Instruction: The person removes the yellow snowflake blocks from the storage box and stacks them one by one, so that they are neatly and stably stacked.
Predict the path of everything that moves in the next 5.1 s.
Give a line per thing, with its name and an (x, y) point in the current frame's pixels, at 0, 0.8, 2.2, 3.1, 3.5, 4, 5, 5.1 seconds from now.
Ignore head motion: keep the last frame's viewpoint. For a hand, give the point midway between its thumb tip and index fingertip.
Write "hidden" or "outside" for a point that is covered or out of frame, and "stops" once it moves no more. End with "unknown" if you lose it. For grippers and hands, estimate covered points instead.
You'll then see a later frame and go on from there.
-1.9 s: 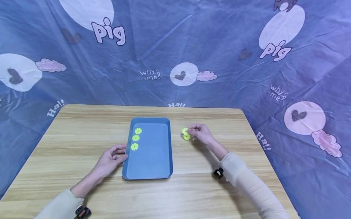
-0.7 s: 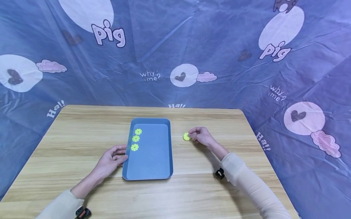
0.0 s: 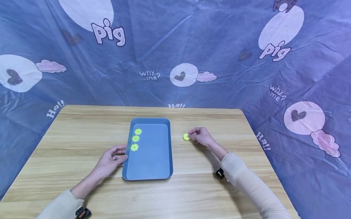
yellow snowflake block: (134, 147) (134, 147) (134, 147) (134, 147) (136, 153) (137, 153) (142, 152) (143, 152)
right hand: (192, 137) (188, 130) (145, 143) (139, 155) (138, 154) (137, 154) (142, 155) (143, 155)

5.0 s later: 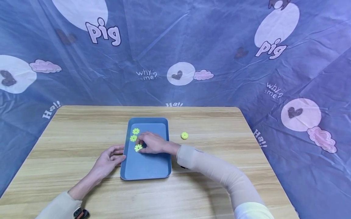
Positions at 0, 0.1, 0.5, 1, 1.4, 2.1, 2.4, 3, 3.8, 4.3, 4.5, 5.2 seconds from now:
yellow snowflake block: (138, 148) (139, 148) (142, 149) (143, 150) (146, 147) (160, 136) (168, 133) (179, 129) (186, 131) (185, 133) stops
right hand: (139, 150) (140, 150) (144, 150) (146, 150) (149, 147) (165, 137) (173, 134) (185, 130) (192, 131) (191, 134) stops

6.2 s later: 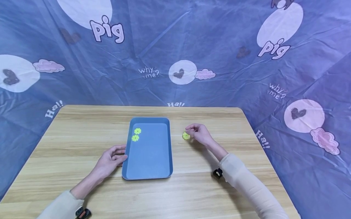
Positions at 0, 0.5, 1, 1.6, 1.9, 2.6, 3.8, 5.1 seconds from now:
yellow snowflake block: (138, 131) (138, 131) (138, 131) (138, 131) (138, 131) (137, 131) (140, 132) (145, 132)
right hand: (189, 132) (176, 129) (161, 130) (147, 131) (143, 133) (139, 132) (140, 133) (148, 132)

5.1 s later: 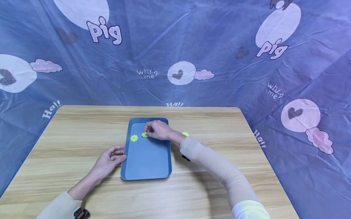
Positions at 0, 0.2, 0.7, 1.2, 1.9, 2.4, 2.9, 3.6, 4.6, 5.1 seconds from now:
yellow snowflake block: (145, 134) (146, 135) (149, 135) (156, 133) (174, 129) (184, 129) (186, 132) stops
right hand: (147, 134) (148, 134) (152, 134) (160, 133) (179, 129) (189, 130) (191, 132) (190, 134) (190, 134) (189, 129)

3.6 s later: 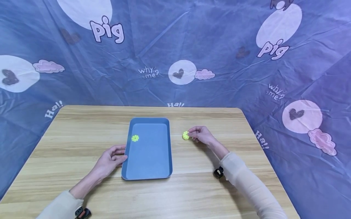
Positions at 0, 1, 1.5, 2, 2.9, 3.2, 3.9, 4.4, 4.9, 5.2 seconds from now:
right hand: (191, 134) (191, 135) (190, 130) (180, 126) (152, 130) (145, 134) (138, 140) (136, 140) (137, 141) (140, 140)

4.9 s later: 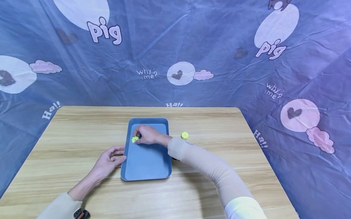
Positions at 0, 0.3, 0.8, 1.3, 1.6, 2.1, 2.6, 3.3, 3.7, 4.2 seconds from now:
yellow snowflake block: (135, 139) (137, 139) (141, 140) (144, 140) (148, 138) (157, 134) (170, 130) (187, 135) (189, 138) hidden
left hand: (127, 154) (127, 154) (127, 154) (126, 155) (126, 155) (126, 155) (126, 155) (129, 163) (130, 163) unknown
right hand: (136, 141) (138, 141) (143, 140) (147, 139) (151, 138) (162, 135) (176, 131) (192, 136) (194, 138) unknown

